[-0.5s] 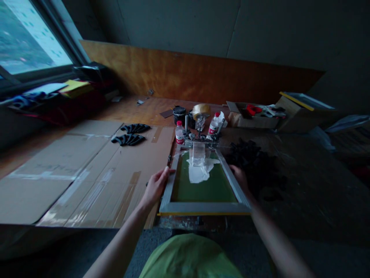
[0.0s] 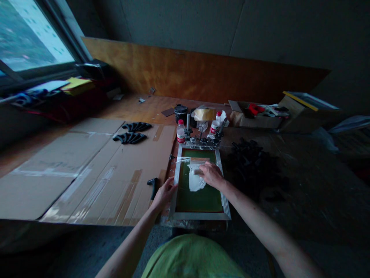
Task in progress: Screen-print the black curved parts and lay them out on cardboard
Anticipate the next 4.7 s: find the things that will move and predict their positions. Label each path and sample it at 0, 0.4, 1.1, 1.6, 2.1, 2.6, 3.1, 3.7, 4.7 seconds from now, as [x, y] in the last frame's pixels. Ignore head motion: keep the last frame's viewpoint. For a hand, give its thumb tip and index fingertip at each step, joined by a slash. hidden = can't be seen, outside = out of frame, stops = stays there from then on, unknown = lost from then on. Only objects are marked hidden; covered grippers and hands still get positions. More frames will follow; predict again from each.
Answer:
aluminium screen-printing frame with green mesh: [199, 182] [199, 182] [206, 166] [209, 134] [209, 134] [209, 134] [204, 180] [199, 182] [214, 133]
clear ink-covered squeegee: [199, 171] [205, 183] [206, 150] [206, 150] [206, 150] [206, 150] [206, 150] [202, 188] hidden
black curved part: hidden hidden hidden [195, 181] [139, 191] [142, 190] [148, 189] stops
black curved part: hidden hidden hidden hidden hidden [201, 182] hidden hidden [139, 194]
left hand: [177, 184]/[175, 179] [177, 184]/[175, 180] [165, 157]/[174, 157] [196, 187]/[199, 193] [146, 190]/[143, 200] [160, 157]/[163, 160] [172, 167]/[176, 166] [178, 183]/[175, 174] [168, 135]/[176, 138]
right hand: [200, 174]/[200, 174] [206, 185]/[203, 187] [229, 149]/[228, 149] [201, 184]/[203, 185] [242, 174]/[241, 171] [211, 183]/[204, 178] [225, 165]/[223, 164] [205, 186]/[202, 189] [213, 170]/[217, 170]

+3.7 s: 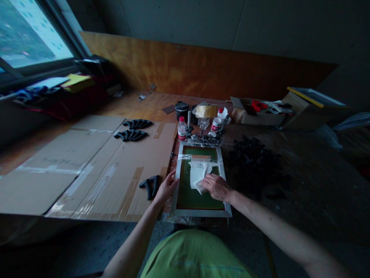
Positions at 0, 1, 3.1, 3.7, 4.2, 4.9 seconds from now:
aluminium screen-printing frame with green mesh: [201, 179] [216, 130] [204, 178] [201, 179] [202, 180] [211, 131]
clear ink-covered squeegee: [203, 186] hidden [205, 152] [207, 182] [202, 161] hidden
left hand: [179, 180]/[177, 172] [169, 132]/[177, 136] [174, 170]/[177, 168] [179, 180]/[176, 174] [179, 178]/[176, 171] [183, 156]/[187, 158]
right hand: [206, 183]/[203, 186] [215, 167]/[218, 167] unknown

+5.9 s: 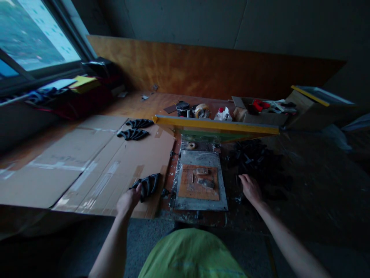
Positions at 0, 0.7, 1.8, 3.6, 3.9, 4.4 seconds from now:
aluminium screen-printing frame with green mesh: [210, 130] [202, 174] [213, 131] stops
clear ink-covered squeegee: hidden [203, 148] [201, 173] hidden hidden hidden
black curved part: [239, 181] hidden hidden [125, 198] stops
right hand: [243, 182]/[237, 177] [224, 163]/[221, 162] [199, 176]/[198, 172] [230, 172]/[228, 166] [197, 181]/[195, 173] [194, 182]/[191, 177]

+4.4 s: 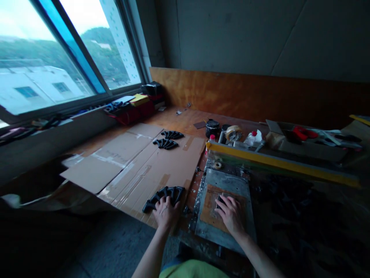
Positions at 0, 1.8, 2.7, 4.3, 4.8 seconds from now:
aluminium screen-printing frame with green mesh: [263, 164] [242, 204] [246, 155] stops
clear ink-covered squeegee: hidden [238, 171] [230, 208] hidden hidden
black curved part: [180, 194] [170, 159] stops
black curved part: [173, 193] [165, 157] stops
black curved part: [165, 194] [161, 156] stops
black curved part: [158, 198] [157, 156] stops
black curved part: [150, 205] [152, 157] stops
black curved part: [221, 202] hidden hidden hidden [187, 208]
left hand: [178, 202]/[171, 200] [203, 177]/[206, 181] [202, 198]/[198, 188] unknown
right hand: [218, 208]/[215, 201] [265, 201]/[259, 194] [230, 210]/[227, 210] [284, 227]/[274, 222] [238, 210]/[229, 202]

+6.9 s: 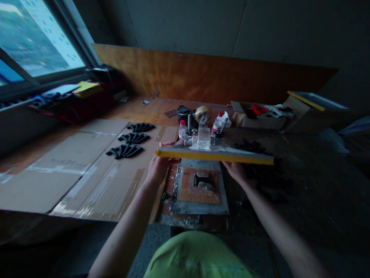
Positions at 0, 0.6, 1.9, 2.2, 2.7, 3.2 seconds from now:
aluminium screen-printing frame with green mesh: [209, 154] [203, 131] [205, 173] [200, 180] stops
clear ink-covered squeegee: [204, 138] [204, 138] [204, 138] [202, 160] [204, 181] [203, 158]
black curved part: [202, 181] [178, 183] [142, 191] stops
left hand: [162, 143]/[174, 145] [183, 184]/[185, 189] [164, 159]/[173, 161] [177, 184]/[173, 176] [177, 182]/[175, 178] [175, 178]/[174, 172]
right hand: [222, 161]/[223, 163] [202, 191]/[200, 193] unknown

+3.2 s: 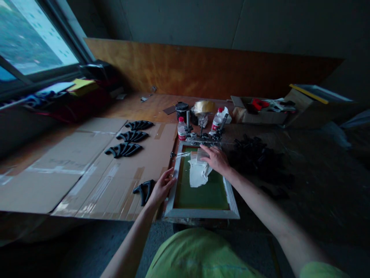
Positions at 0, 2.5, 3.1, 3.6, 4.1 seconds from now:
aluminium screen-printing frame with green mesh: [201, 178] [202, 178] [200, 178] [200, 178] [210, 154]
clear ink-covered squeegee: [203, 156] [204, 154] [201, 183] [202, 180] [202, 137]
left hand: [175, 177]/[174, 171] [173, 175]/[175, 170] [178, 181]/[176, 175] [178, 181]/[176, 175] [164, 145]/[173, 145]
right hand: [203, 157]/[202, 147] [225, 162]/[224, 159] [206, 182]/[203, 183] [202, 183]/[199, 181] unknown

